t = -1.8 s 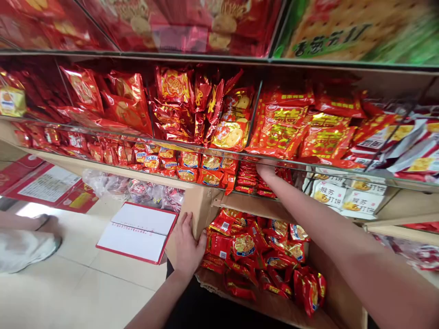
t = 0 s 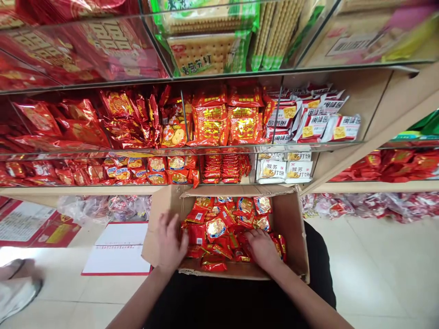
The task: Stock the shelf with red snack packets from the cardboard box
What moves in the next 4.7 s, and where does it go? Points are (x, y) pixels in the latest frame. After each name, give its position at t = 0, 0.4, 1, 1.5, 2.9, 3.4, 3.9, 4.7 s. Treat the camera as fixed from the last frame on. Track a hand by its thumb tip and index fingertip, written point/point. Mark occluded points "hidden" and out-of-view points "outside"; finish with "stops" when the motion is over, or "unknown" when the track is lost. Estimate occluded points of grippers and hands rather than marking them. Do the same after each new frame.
red snack packet: hidden hidden (217, 241) (237, 221) (223, 164) (213, 162) hidden hidden
red snack packet: hidden hidden hidden hidden (221, 222) (221, 222) (221, 222) (233, 229)
left hand: (186, 230)/(179, 213) (216, 236)/(216, 220) (207, 248)/(213, 234) (211, 229)/(203, 221) (183, 249)/(188, 239) (182, 248)/(189, 243) (184, 249)/(191, 245) (211, 232)/(212, 224)
right hand: (250, 241)/(243, 236) (239, 244)/(239, 234) (222, 245)/(222, 240) (240, 228)/(242, 222) (226, 169)/(227, 163) (213, 156)/(212, 152) (220, 160)/(225, 157) (239, 232)/(242, 231)

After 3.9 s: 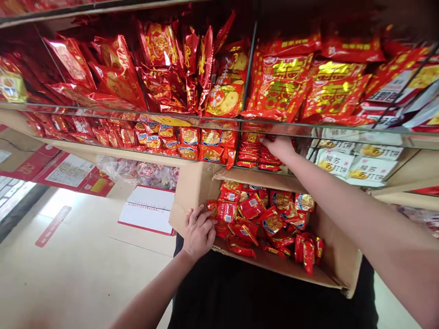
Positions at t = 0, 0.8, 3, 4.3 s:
red snack packet: (251, 207) (265, 218) (252, 141) hidden
left hand: (211, 226)/(217, 224) (241, 216)/(241, 208) (224, 234)/(229, 231) (271, 234)/(264, 228)
right hand: (261, 138)/(265, 136) (276, 224)/(277, 223) (249, 140)/(254, 136) (274, 247)/(264, 235)

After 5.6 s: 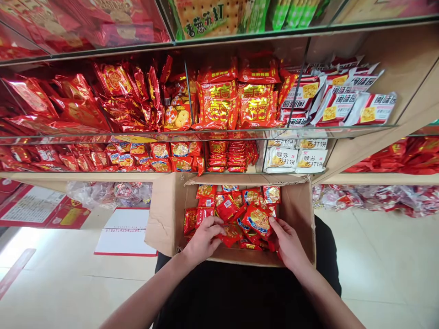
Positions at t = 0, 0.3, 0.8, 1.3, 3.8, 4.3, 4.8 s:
red snack packet: (230, 235) (230, 230) (232, 243) (235, 226) hidden hidden hidden
red snack packet: (258, 219) (253, 224) (245, 227) (236, 222) hidden hidden hidden
red snack packet: hidden hidden hidden hidden hidden (241, 220) (246, 230)
left hand: (218, 239)/(226, 238) (214, 240)/(224, 248) (232, 231)/(230, 209) (239, 231)/(233, 227) (179, 225)/(171, 212) (181, 223)/(171, 207) (244, 221)/(244, 214)
right hand: (270, 218)/(266, 220) (258, 221)/(256, 219) (256, 220)/(253, 220) (247, 215)/(243, 219) (235, 147)/(237, 145) (243, 219)/(242, 211) (259, 218)/(250, 213)

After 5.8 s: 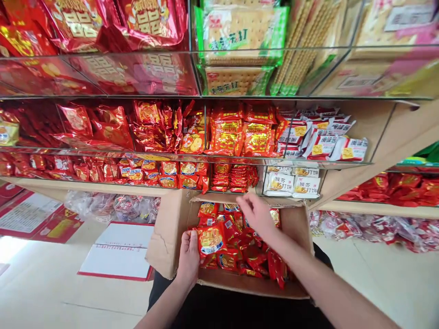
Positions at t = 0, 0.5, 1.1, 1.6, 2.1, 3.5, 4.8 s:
red snack packet: (211, 239) (206, 253) (209, 251) (238, 255) (235, 248) hidden hidden
red snack packet: hidden hidden (242, 183) (240, 248) (236, 240) hidden hidden
left hand: (198, 231)/(199, 237) (194, 236)/(197, 238) (200, 235)/(199, 229) (232, 233)/(236, 232) (223, 229)/(225, 231) (186, 232)/(185, 224) (188, 233)/(187, 229)
right hand: (237, 198)/(239, 204) (238, 165)/(242, 161) (245, 171)/(243, 176) (233, 230)/(232, 237) (237, 244)/(244, 225) unknown

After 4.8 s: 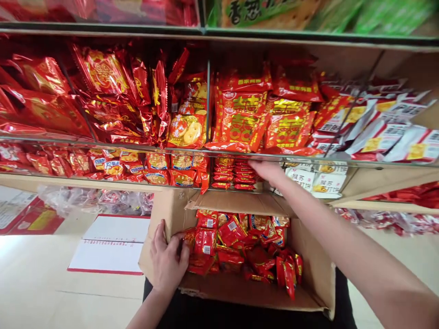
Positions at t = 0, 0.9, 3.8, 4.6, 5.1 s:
red snack packet: hidden (258, 231) (250, 168) hidden hidden
red snack packet: hidden hidden hidden (272, 245) (250, 281)
left hand: (185, 243)/(184, 238) (219, 257)/(218, 235) (185, 248)/(184, 242) (218, 266)/(212, 238) (240, 265)/(239, 271)
right hand: (252, 169)/(251, 163) (264, 242)/(263, 230) (252, 174)/(251, 165) (274, 254)/(272, 244) (265, 256)/(262, 262)

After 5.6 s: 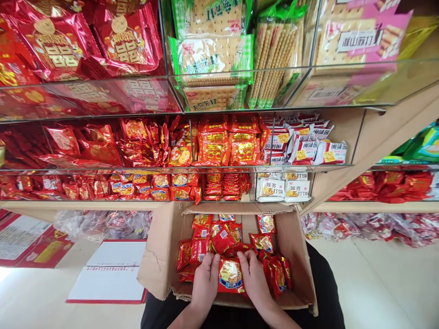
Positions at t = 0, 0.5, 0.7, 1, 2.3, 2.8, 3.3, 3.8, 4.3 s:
red snack packet: (230, 275) (232, 274) (229, 273) (228, 254) hidden hidden hidden hidden hidden
left hand: (219, 258)/(219, 268) (219, 256)/(221, 260) (217, 256)/(218, 262) (209, 244)/(210, 244) (176, 255)/(164, 240) stops
right hand: (241, 253)/(241, 260) (242, 252)/(242, 259) (233, 270)/(234, 259) (233, 253)/(237, 244) unknown

